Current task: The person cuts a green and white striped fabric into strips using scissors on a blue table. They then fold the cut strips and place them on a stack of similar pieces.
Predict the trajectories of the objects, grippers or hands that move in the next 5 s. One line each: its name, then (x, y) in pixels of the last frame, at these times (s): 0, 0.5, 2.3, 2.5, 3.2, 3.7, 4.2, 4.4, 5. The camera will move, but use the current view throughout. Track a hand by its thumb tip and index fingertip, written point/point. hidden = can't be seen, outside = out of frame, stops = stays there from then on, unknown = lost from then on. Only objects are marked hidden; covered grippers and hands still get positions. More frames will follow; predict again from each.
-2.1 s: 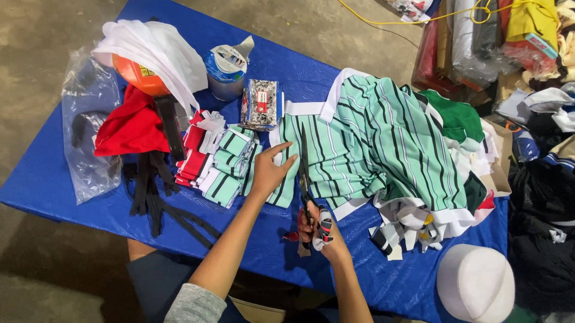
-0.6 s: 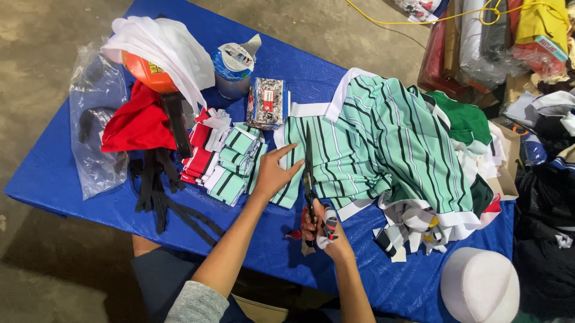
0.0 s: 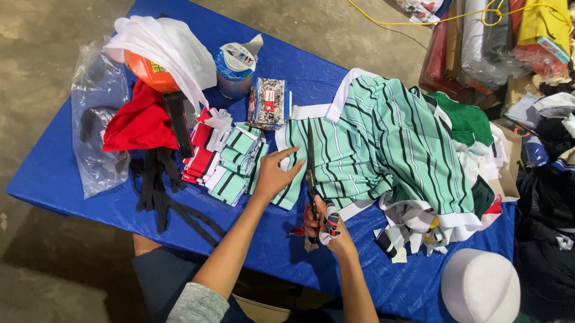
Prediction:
large black scissors with cloth-wrapped handles: (313, 188) (313, 188) (321, 198) (322, 198) (320, 195) (320, 189) stops
left hand: (303, 161)/(300, 146) (302, 159)/(300, 146) (340, 139)/(337, 134) (309, 153)/(291, 144) (304, 148)/(293, 131) (302, 156)/(291, 129) (301, 155)/(289, 129) (301, 155)/(289, 129) (305, 157)/(292, 127)
right hand: (315, 203)/(315, 213) (322, 202)/(320, 212) (323, 214)/(329, 225) (337, 211)/(323, 233) (334, 206)/(312, 230) (327, 210)/(313, 236) (340, 221)/(329, 241) (328, 222)/(317, 242) (318, 226)/(311, 240)

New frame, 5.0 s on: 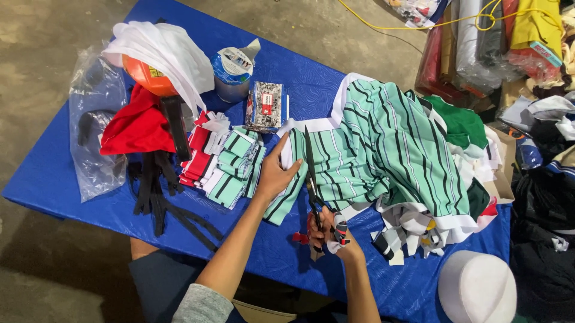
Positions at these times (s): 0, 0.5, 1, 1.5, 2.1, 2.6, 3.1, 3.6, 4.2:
right hand: (315, 229)/(308, 243) (326, 207)/(311, 228) (325, 207)/(313, 227) (323, 210)/(311, 229) (325, 205)/(310, 226) (324, 206)/(309, 224) (319, 206)/(310, 224) (321, 210)/(315, 221) (321, 205)/(313, 221)

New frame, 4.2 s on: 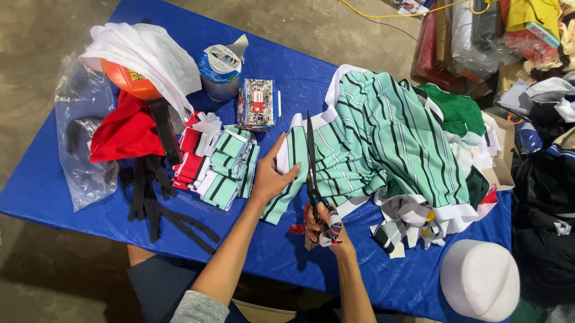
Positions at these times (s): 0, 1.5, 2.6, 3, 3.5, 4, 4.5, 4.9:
large black scissors with cloth-wrapped handles: (314, 179) (315, 177) (318, 177) (319, 178) (318, 178) (318, 179) (317, 178) (335, 178)
mint striped fabric strip with white edge: (288, 181) (288, 182) (286, 183) (285, 187) (284, 189) (283, 190) (282, 190) (274, 183)
left hand: (299, 165)/(286, 132) (300, 166)/(290, 133) (297, 159)/(284, 135) (309, 143)/(300, 138) (310, 148)/(309, 145) (309, 149)/(307, 146) (307, 149)/(306, 147) (284, 137)/(283, 136)
right hand: (319, 201)/(311, 217) (321, 197)/(313, 215) (326, 198)/(316, 216) (327, 202)/(313, 219) (325, 201)/(313, 218) (324, 200)/(314, 218) (320, 201)/(317, 221) (324, 195)/(323, 214)

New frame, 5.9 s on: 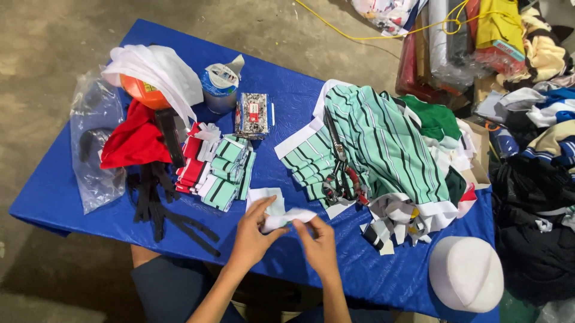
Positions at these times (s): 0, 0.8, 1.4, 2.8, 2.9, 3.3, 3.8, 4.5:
mint striped fabric strip with white edge: (277, 214) (288, 205) (286, 198) (283, 212) (284, 213) (283, 224) (287, 219) (299, 203)
left hand: (286, 225)/(281, 202) (282, 227)/(279, 208) (285, 223)/(290, 201) (283, 221)/(283, 217) (286, 223)/(282, 219) (277, 217)/(278, 222) (281, 209)/(281, 208) (289, 197)/(287, 167)
right hand: (296, 220)/(291, 212) (311, 199)/(314, 186) (306, 175)/(322, 163) (296, 220)/(302, 206) (293, 221)/(301, 204) (292, 215)/(294, 222) (318, 213)/(307, 224) (311, 215)/(311, 212)

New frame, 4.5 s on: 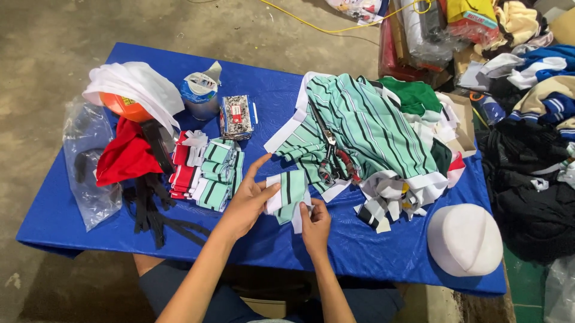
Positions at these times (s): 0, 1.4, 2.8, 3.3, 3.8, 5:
mint striped fabric strip with white edge: (289, 195) (283, 214) (294, 248) (288, 166) (285, 164) (285, 188)
left hand: (276, 189)/(272, 161) (294, 233)/(287, 225) (277, 222)/(283, 219) (278, 198)/(281, 193) (280, 210)/(271, 187) (289, 214)/(292, 191)
right hand: (304, 205)/(303, 203) (301, 218)/(305, 197) (313, 268)/(299, 272) (314, 115)/(305, 114) (299, 197)/(298, 193) (290, 247)/(296, 238)

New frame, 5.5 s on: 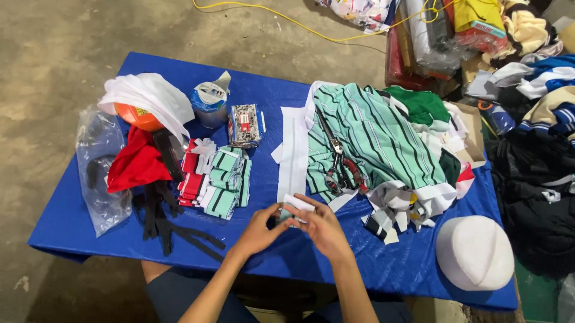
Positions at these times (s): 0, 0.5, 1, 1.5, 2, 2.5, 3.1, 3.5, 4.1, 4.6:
mint striped fabric strip with white edge: (292, 179) (292, 178) (291, 178) (291, 182) (287, 194) (286, 189) (286, 188) (287, 189) (283, 198) (283, 197)
left hand: (286, 220)/(290, 207) (290, 225)/(286, 210) (291, 238)/(289, 220) (286, 238)/(287, 232) (289, 245)/(288, 232) (281, 215)/(280, 206) (283, 234)/(283, 218) (280, 235)/(282, 231) (278, 217)/(281, 214) (279, 213)/(278, 207)
right hand: (299, 215)/(292, 197) (296, 176)/(291, 168) (299, 208)/(295, 196) (297, 240)/(296, 229) (298, 239)/(295, 233) (294, 208)/(298, 207) (291, 234)/(292, 221) (296, 235)/(295, 231) (294, 220)/(293, 218) (293, 211)/(296, 209)

